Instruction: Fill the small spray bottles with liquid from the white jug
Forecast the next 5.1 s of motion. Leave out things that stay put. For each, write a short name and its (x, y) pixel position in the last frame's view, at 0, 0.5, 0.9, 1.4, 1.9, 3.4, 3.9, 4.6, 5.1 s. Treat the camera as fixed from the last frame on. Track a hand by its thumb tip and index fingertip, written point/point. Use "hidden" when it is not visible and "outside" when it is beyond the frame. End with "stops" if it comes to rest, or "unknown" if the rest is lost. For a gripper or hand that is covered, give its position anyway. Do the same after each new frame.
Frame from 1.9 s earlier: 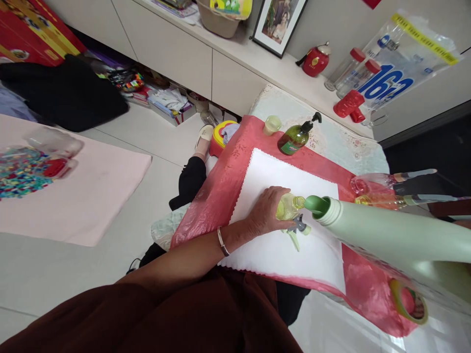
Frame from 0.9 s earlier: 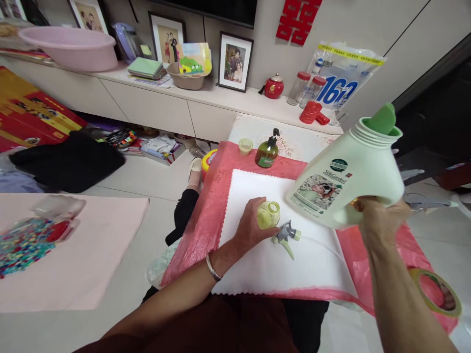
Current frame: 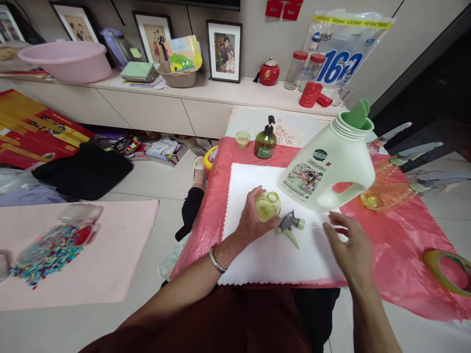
grey and pale green trigger spray head: (289, 224) (289, 226) (352, 203) (459, 163) (345, 142) (282, 188) (282, 189) (281, 192) (282, 188)
left hand: (280, 219)/(261, 187) (267, 206)/(255, 189) (282, 220)/(263, 191) (285, 225)/(268, 193) (284, 226)/(269, 193) (278, 220)/(268, 194) (278, 221)/(270, 196) (282, 222)/(278, 201) (280, 219)/(269, 194)
right hand: (327, 222)/(331, 214) (301, 230)/(295, 224) (351, 219)/(359, 203) (407, 178)/(418, 167) (335, 163)/(330, 156) (283, 197)/(279, 192) (283, 198)/(279, 192) (280, 202)/(279, 195) (280, 202)/(276, 193)

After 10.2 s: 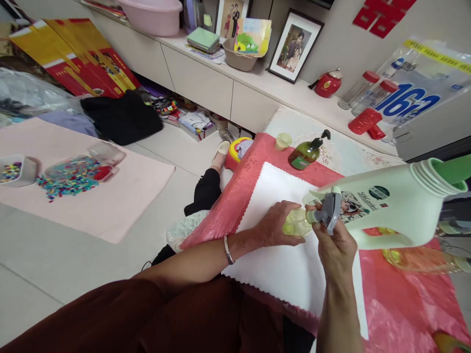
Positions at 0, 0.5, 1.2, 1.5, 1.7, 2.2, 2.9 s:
grey and pale green trigger spray head: (330, 210) (338, 208) (335, 211) (334, 210) (333, 210) (328, 209) (337, 217)

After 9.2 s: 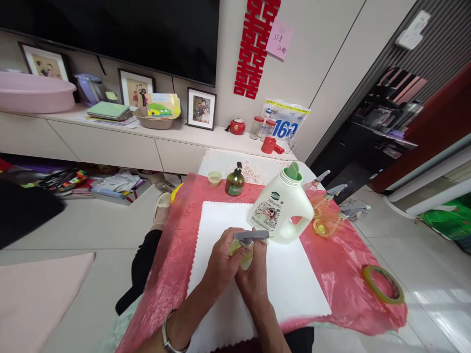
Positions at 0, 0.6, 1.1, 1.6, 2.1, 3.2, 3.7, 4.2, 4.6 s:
small translucent yellow spray bottle: (241, 253) (278, 258) (338, 251) stops
grey and pale green trigger spray head: (251, 236) (305, 247) (367, 237) stops
dark green pump bottle: (235, 181) (235, 181) (235, 181) (235, 181) (235, 181) (237, 179) (238, 179) (237, 231) (240, 239)
left hand: (246, 245)/(246, 234) (238, 244)/(238, 233) (242, 252)/(244, 242) (242, 254)/(245, 243) (242, 254)/(246, 244) (243, 189)/(232, 166) (242, 188)/(232, 172) (242, 244)/(232, 215) (247, 256)/(229, 224)
right hand: (240, 249)/(244, 236) (273, 265)/(285, 247) (333, 249)/(344, 244) unknown

